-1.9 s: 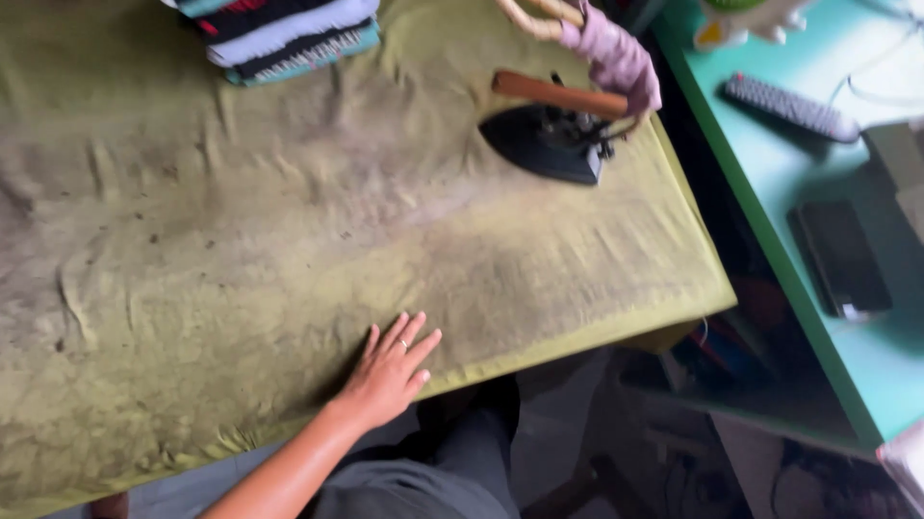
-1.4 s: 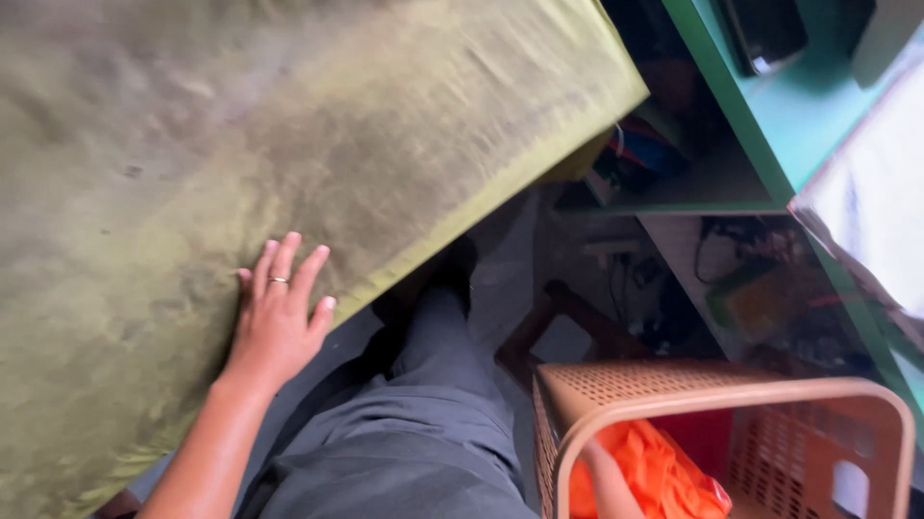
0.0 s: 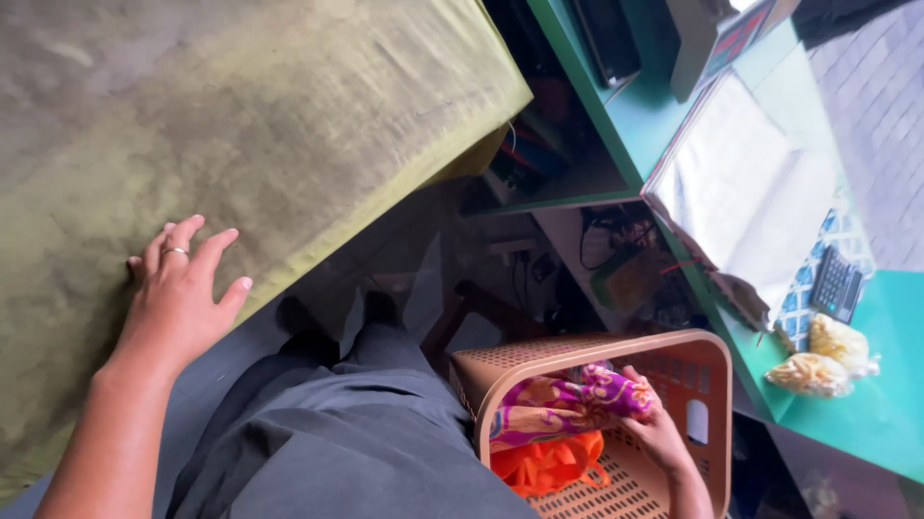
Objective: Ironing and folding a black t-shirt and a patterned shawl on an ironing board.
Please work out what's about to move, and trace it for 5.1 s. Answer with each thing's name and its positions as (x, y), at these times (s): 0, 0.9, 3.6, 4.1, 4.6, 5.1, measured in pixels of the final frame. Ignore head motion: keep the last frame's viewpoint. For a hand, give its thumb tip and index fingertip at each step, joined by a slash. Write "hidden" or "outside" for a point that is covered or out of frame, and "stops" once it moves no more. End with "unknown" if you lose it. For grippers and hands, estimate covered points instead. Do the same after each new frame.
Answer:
magenta patterned shawl: (570, 404) outside (448, 34) outside outside outside
left hand: (242, 285)/(230, 238) outside (309, 73)/outside unknown
right hand: (616, 414)/(621, 395) (416, 65)/(394, 93) unknown

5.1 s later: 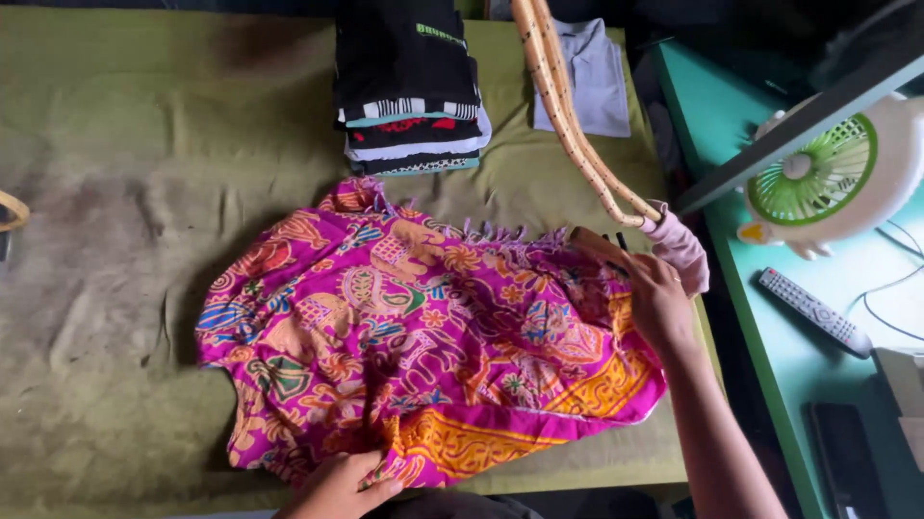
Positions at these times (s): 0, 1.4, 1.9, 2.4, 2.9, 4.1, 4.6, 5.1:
magenta patterned shawl: (426, 346) (576, 334) (849, 366) (476, 338) (416, 341) (430, 371) (428, 348) (436, 383)
left hand: (400, 484)/(402, 469) (459, 252)/(455, 243) (551, 27)/(585, 20) (233, 247)/(294, 267) (206, 331)/(200, 339) (188, 475)/(181, 505) (188, 445)/(159, 459) (160, 490)/(143, 473)

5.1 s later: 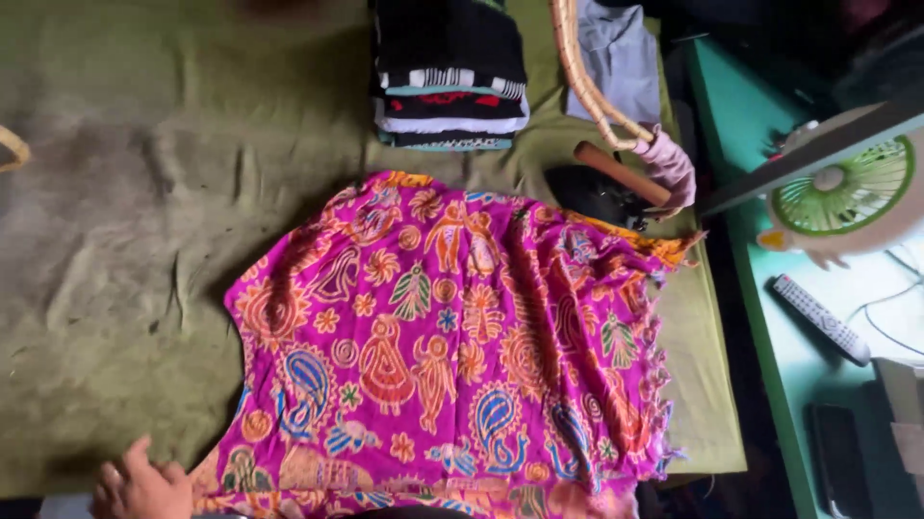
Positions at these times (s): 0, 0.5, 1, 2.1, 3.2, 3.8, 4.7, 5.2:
magenta patterned shawl: (448, 368) (456, 338) (472, 368) (486, 302) (439, 288) (438, 299) (454, 243) (440, 294)
black iron with wooden handle: (606, 190) (606, 190) (606, 190) (606, 190) (606, 190) (612, 137) (618, 142) (618, 142)
left hand: (168, 464)/(149, 446) (304, 233)/(295, 237) (287, 341)/(265, 317) (167, 89)/(172, 99) (239, 259)/(232, 290) (206, 286)/(197, 286) (291, 121)/(281, 120) (255, 241)/(247, 248)

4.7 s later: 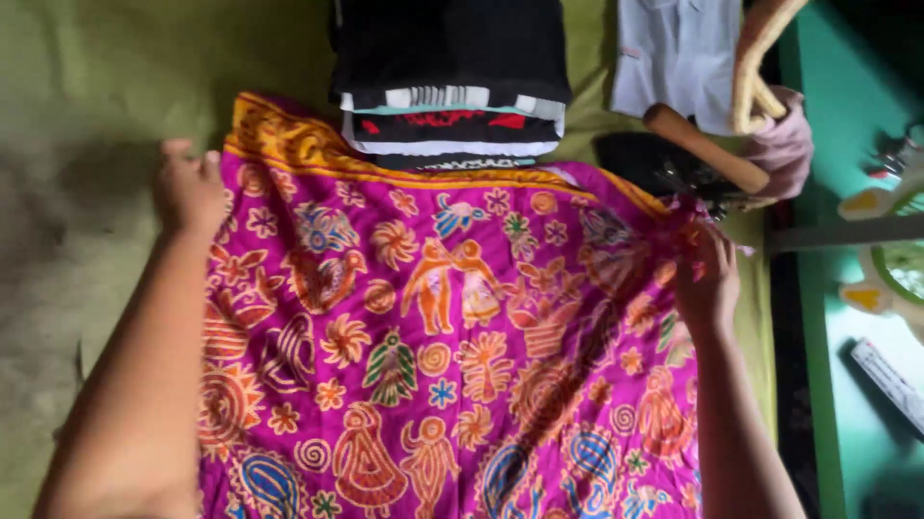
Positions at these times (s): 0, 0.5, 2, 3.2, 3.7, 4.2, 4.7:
magenta patterned shawl: (448, 346) (432, 361) (459, 426) (458, 380) (452, 369) (454, 400) (432, 419)
black iron with wooden handle: (679, 164) (679, 164) (679, 164) (679, 164) (679, 164) (679, 164) (656, 183)
left hand: (208, 160)/(194, 158) (182, 336)/(174, 340) outside (173, 279)/(176, 297) (179, 199)/(174, 213) (165, 364)/(152, 367) (93, 483)/(78, 482)
right hand: (685, 263)/(698, 223) (683, 458)/(713, 417) outside (710, 314)/(726, 308) (720, 245)/(726, 257) (657, 439)/(670, 391) (695, 216)/(700, 168)

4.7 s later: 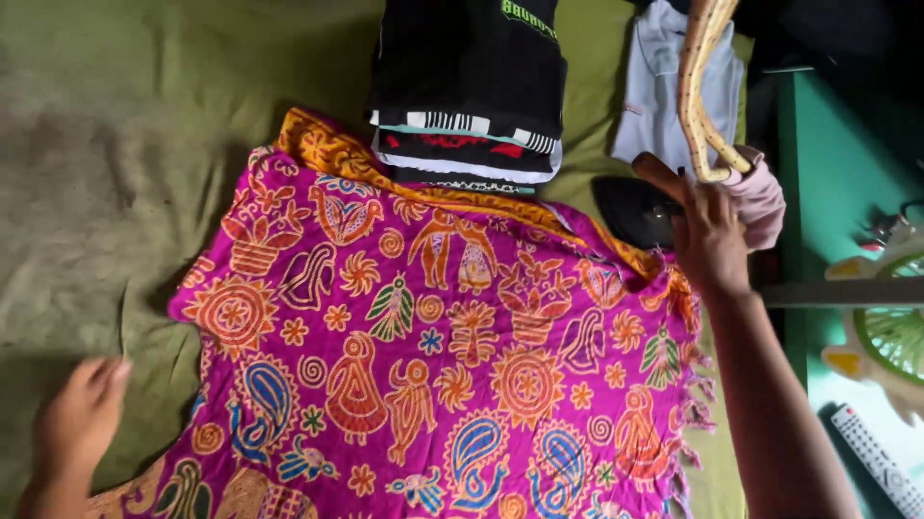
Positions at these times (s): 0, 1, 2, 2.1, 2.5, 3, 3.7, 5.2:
magenta patterned shawl: (426, 360) (426, 360) (426, 360) (426, 360) (407, 363) (421, 385) (422, 386) (421, 357)
black iron with wooden handle: (657, 211) (565, 375) (245, 310) (292, 334) (612, 411) (519, 406) (241, 404) outside
left hand: (125, 367)/(111, 368) (160, 330)/(157, 313) (104, 349)/(100, 346) (111, 389)/(112, 384) (101, 485)/(94, 487) (84, 497)/(82, 505) outside (197, 408)/(187, 407)
right hand: (677, 225)/(683, 181) (565, 389)/(597, 372) (217, 310)/(232, 272) (268, 334)/(278, 285) (636, 426)/(641, 418) (537, 428)/(543, 425) (204, 428)/(221, 397) outside

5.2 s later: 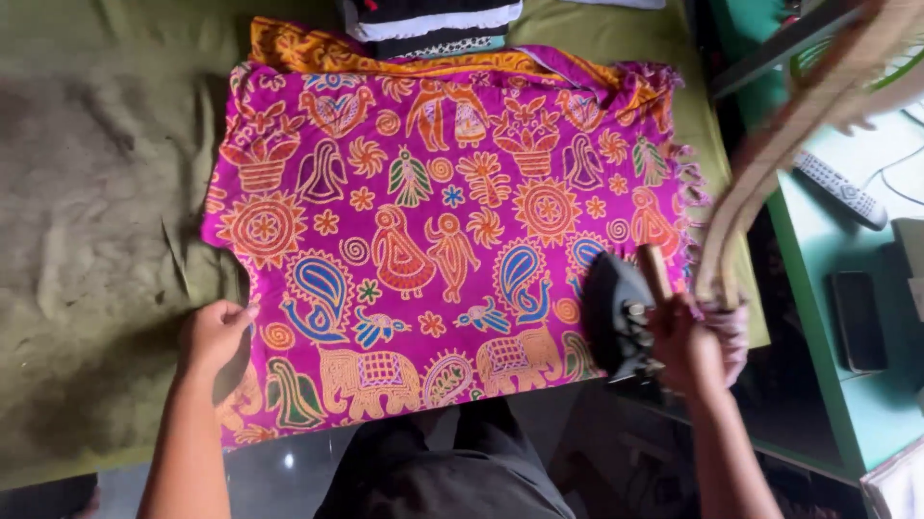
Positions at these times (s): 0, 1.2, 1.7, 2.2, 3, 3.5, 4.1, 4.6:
magenta patterned shawl: (440, 231) (449, 241) (449, 241) (449, 241) (439, 243) (451, 264) (463, 297) (465, 252)
black iron with wooden handle: (632, 314) (553, 272) (630, 167) (629, 108) (620, 110) stops
left hand: (260, 312)/(249, 319) (261, 336)/(264, 321) unknown
right hand: (646, 325)/(667, 310) (572, 279)/(578, 281) (654, 164)/(656, 134) (644, 99)/(654, 65) (588, 398)/(592, 387) (619, 436)/(614, 432) (707, 488)/(687, 459) unknown

